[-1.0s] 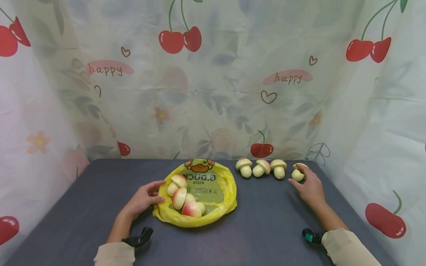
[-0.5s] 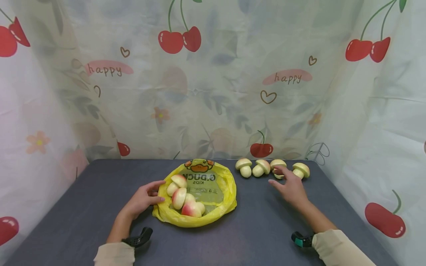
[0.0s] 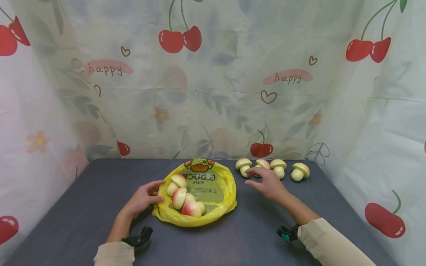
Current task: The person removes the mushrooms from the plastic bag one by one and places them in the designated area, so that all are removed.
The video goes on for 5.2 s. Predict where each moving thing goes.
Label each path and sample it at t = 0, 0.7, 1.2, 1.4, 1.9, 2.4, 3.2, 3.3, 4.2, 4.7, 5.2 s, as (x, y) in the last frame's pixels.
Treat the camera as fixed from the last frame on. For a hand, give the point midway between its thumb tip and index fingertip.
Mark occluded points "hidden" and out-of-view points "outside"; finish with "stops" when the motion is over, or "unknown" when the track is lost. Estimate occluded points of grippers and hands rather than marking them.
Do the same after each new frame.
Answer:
toy mushroom with red-tipped cap: (193, 209) (193, 209) (193, 209) (193, 209) (193, 210) (196, 205) (218, 174) (223, 172) (249, 178) stops
right hand: (244, 176) (211, 185) (197, 193) (194, 197) (193, 205) (196, 199) (221, 170) (226, 168) (249, 172) stops

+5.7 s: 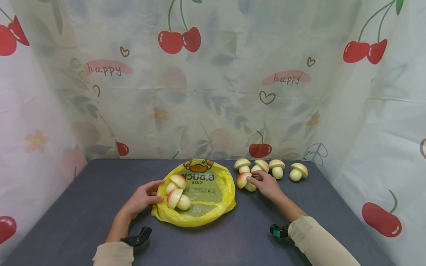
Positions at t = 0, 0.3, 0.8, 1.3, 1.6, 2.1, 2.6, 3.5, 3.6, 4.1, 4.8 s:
toy mushroom with red-tipped cap: (178, 199) (178, 199) (178, 199) (178, 199) (178, 199) (178, 199) (178, 199) (178, 200) (179, 199) (191, 187) (217, 166)
right hand: (248, 173) (250, 171) (243, 159) (222, 156) (210, 160) (195, 169) (185, 186) (181, 194) (181, 193) (193, 183) (219, 163)

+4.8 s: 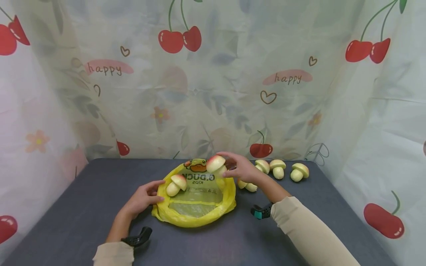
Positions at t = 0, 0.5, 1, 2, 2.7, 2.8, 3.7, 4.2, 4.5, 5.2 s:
toy mushroom with red-tipped cap: (217, 166) (245, 163) (260, 174) (266, 183) stops
right hand: (219, 163) (246, 160) (261, 172) (266, 179) (267, 179) (268, 179) (273, 181) stops

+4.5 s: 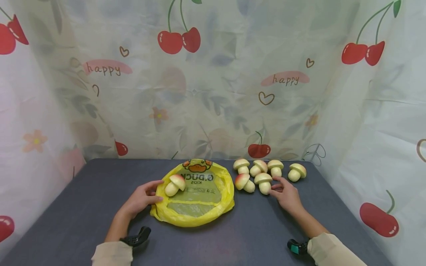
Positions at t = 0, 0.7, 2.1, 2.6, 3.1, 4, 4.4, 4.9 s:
right hand: (268, 182) (270, 180) (247, 161) (225, 157) (209, 157) (186, 168) (179, 174) (177, 176)

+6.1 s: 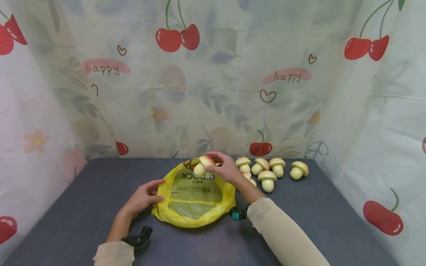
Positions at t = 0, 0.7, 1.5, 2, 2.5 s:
toy mushroom with red-tipped cap: (204, 166) (230, 162) (263, 174) (277, 185) (284, 188)
right hand: (207, 160) (233, 157) (265, 168) (278, 178) (283, 180)

